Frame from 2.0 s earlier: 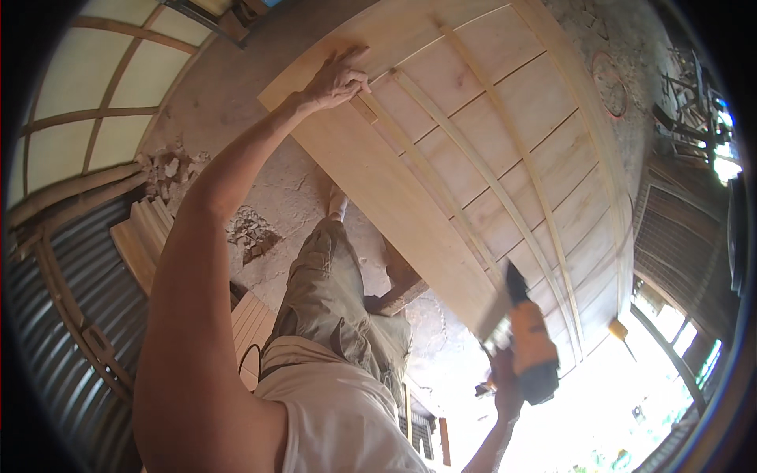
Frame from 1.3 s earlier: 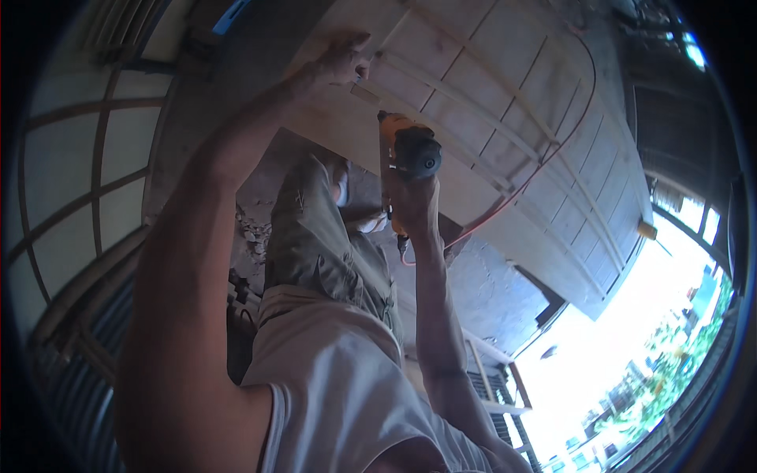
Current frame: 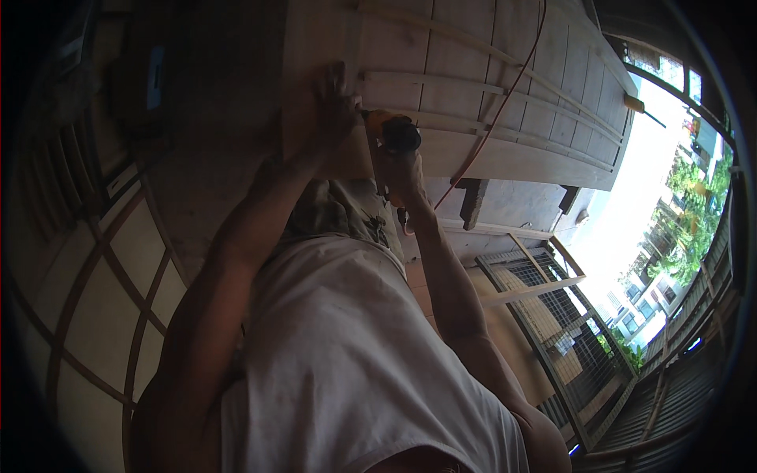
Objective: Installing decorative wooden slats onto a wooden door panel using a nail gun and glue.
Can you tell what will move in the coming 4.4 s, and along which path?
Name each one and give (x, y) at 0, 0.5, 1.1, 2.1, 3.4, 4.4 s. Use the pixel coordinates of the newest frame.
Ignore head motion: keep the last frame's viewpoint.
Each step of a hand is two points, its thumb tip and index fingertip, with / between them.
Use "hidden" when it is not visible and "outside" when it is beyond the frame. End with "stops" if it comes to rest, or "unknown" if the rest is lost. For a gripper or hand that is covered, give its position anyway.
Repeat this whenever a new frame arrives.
orange and black pneumatic nail gun: (390, 136) (434, 178) (461, 193) (534, 151) (521, 155) (536, 160)
left hand: (360, 106)/(357, 103) (358, 115)/(352, 101) (360, 111)/(338, 105) (473, 143)/(479, 131) (496, 141)/(499, 134) (484, 139)/(485, 131)
right hand: (381, 149)/(386, 153) (434, 197)/(450, 172) (466, 216)/(471, 187) (529, 170)/(539, 155) (516, 177)/(526, 165) (498, 142)/(497, 138)

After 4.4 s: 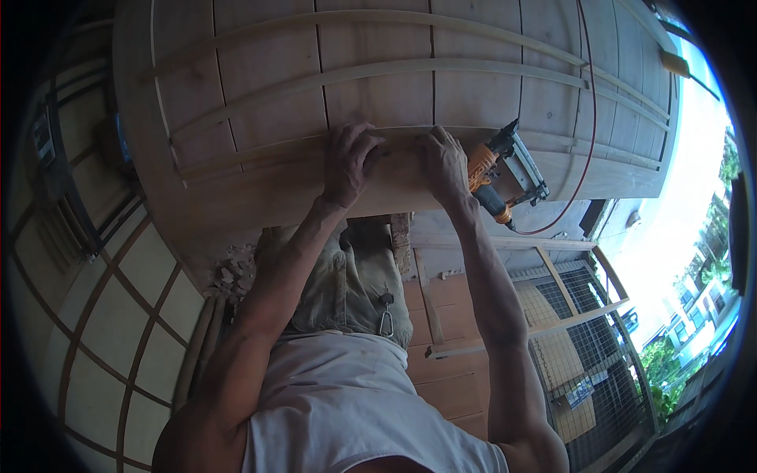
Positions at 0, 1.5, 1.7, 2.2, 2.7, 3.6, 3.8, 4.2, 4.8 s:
orange and black pneumatic nail gun: (497, 168) (501, 191) (474, 215) (433, 175) (434, 168) (469, 196) (502, 175) (506, 160) (468, 178)
small wooden spacer block: (380, 150) (381, 140) (375, 140) (362, 143) stops
left hand: (384, 150)/(379, 139) (383, 135)/(368, 119) (377, 140)/(366, 122) (367, 162)/(342, 119) (368, 162)/(344, 120) (209, 201)/(179, 192) (223, 190)/(189, 178) stops
right hand: (419, 148)/(419, 142) (488, 206)/(508, 184) (457, 241)/(470, 220) (423, 199)/(427, 198) (421, 185)/(424, 184) (454, 210)/(454, 213) (483, 189)/(485, 187) (493, 172)/(494, 178) (455, 197)/(461, 198)

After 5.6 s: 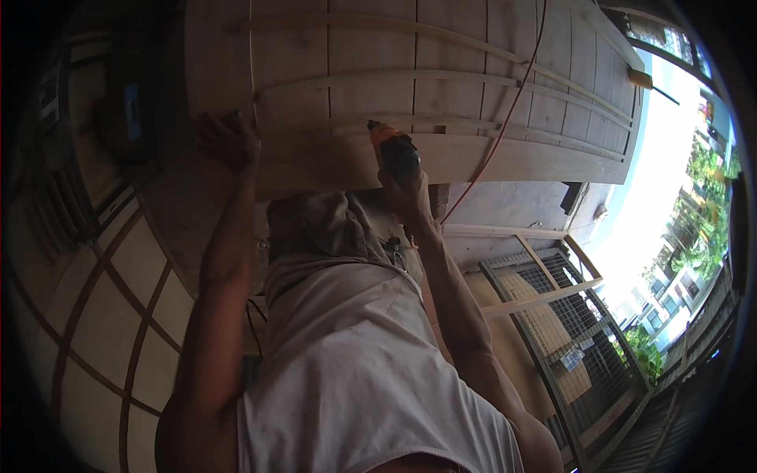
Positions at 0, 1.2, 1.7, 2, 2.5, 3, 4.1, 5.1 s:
orange and black pneumatic nail gun: (395, 154) (429, 146) (608, 239) (598, 263) (577, 227) (583, 173) (580, 158) (611, 171)
left hand: (245, 113)/(210, 110) (242, 112)/(205, 113) (412, 146)/(415, 113) (476, 185)/(490, 177) (479, 151)/(482, 131) (500, 157)/(500, 131) (506, 150)/(502, 126) (549, 157)/(554, 139)
right hand: (385, 171)/(391, 178) (416, 164)/(416, 163) (605, 252)/(606, 223) (594, 270)/(594, 251) (572, 231)/(567, 230) (579, 178)/(572, 180) (578, 163)/(573, 165) (608, 175)/(606, 175)

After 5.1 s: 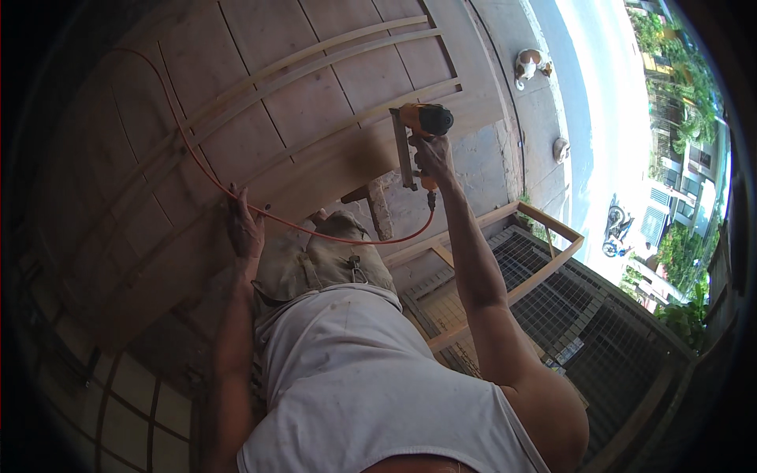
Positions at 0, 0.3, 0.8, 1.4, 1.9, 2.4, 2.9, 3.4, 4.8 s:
orange and black pneumatic nail gun: (420, 127) (420, 116) (419, 116) (488, 169) (508, 171) (462, 106) (455, 101) (476, 120) (292, 23)
left hand: (265, 206)/(245, 185) (281, 196)/(260, 176) (282, 196)/(261, 177) (261, 211)/(253, 193) (259, 219)/(250, 199) (291, 221)/(280, 191) (301, 228)/(286, 193) (297, 229)/(285, 200) (214, 229)/(184, 214)
right hand: (413, 140)/(414, 141) (418, 126)/(419, 135) (412, 125)/(415, 135) (482, 173)/(479, 175) (504, 172)/(501, 177) (455, 110)/(453, 119) (449, 108)/(447, 115) (471, 124)/(473, 131) (343, 23)/(331, 27)

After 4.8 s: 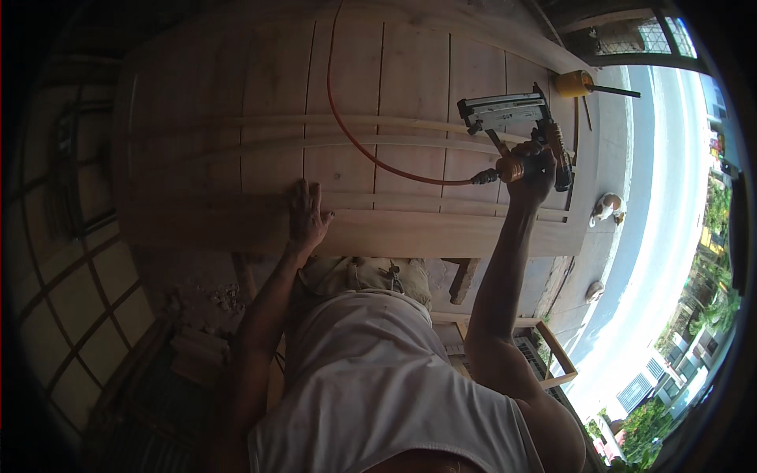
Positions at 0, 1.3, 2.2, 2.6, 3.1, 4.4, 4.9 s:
orange and black pneumatic nail gun: (530, 132) (435, 70) stops
small wooden spacer block: hidden (240, 210) (227, 201) (311, 241) (370, 241) (405, 239) (405, 239)
long thin wooden slat: (343, 140) (343, 140) (343, 140) (343, 140) (343, 140) (387, 134) (334, 182)
left hand: (330, 211)/(314, 181) (240, 206)/(216, 205) (219, 200)/(220, 197) (320, 252)/(303, 229) (349, 253)/(341, 225) (306, 243)/(299, 242) (352, 183)/(349, 165)
right hand: (548, 151)/(542, 149) (441, 111)/(438, 114) (450, 274)/(449, 272) (436, 299)/(435, 296) (378, 240)/(378, 233) (488, 152)/(488, 140) (494, 199)/(494, 187)

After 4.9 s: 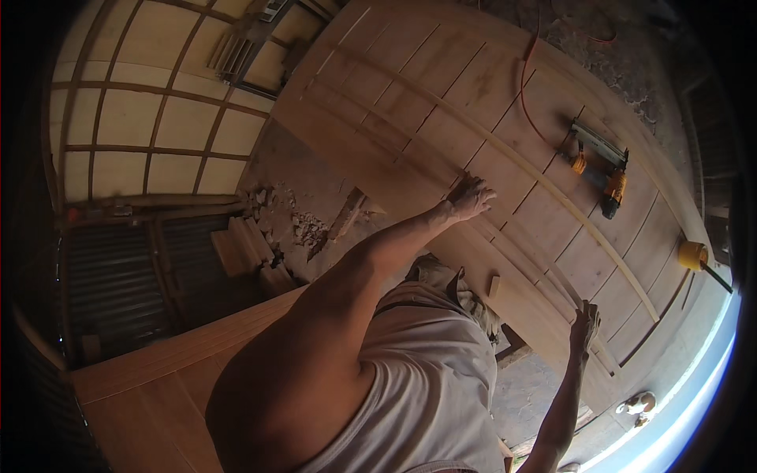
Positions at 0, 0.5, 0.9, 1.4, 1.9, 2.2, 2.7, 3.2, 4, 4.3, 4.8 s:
long thin wooden slat: (470, 203) (469, 205) (500, 224) (518, 226) (502, 229) (503, 225) (502, 231) (499, 227) (488, 203) (483, 200) (490, 203)
left hand: (486, 211)/(492, 196) (482, 204)/(483, 196) (464, 190)/(470, 183) (473, 183)/(477, 176) (465, 197)/(469, 189) (471, 201)/(477, 193) (465, 196)/(471, 187) (464, 193)/(467, 185) (472, 196)/(473, 188) (485, 205)/(487, 195) (486, 205)/(488, 196)
right hand: (579, 308)/(585, 298) (573, 300)/(579, 289) (588, 304)/(594, 301) (604, 323)/(612, 326) (595, 327)/(602, 331) (601, 330)/(604, 336) (594, 324)/(599, 331) (596, 329)/(609, 329) (598, 321)/(598, 315) (600, 334)/(606, 326) (602, 332)/(614, 326)

